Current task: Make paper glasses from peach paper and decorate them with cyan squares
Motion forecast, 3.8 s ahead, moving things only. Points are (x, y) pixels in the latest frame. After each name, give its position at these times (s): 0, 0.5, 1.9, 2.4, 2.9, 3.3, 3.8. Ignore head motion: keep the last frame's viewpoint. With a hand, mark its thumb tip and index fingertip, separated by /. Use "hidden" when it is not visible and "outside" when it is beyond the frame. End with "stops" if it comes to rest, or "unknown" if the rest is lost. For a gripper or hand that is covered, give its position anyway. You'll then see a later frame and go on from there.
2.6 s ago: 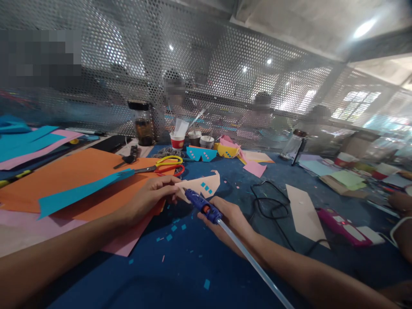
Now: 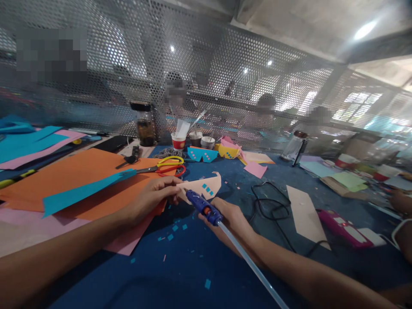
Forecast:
blue hot glue gun: (205, 208) (205, 208) (206, 207) (216, 201) (215, 203) (213, 207) (211, 223)
right hand: (204, 216)/(209, 213) (204, 216)/(210, 214) (204, 216)/(210, 216) (203, 214)/(215, 214) (205, 214)/(215, 217) (203, 222)/(211, 222) (210, 244)/(217, 241)

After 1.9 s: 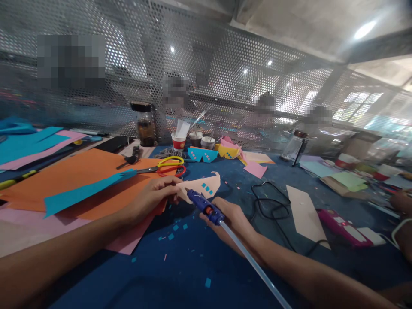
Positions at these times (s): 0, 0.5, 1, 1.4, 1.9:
blue hot glue gun: (207, 207) (217, 201) (215, 203) (213, 206) (212, 223)
right hand: (204, 216)/(211, 216) (204, 214)/(215, 214) (205, 214)/(215, 216) (203, 222)/(212, 222) (211, 243)/(218, 240)

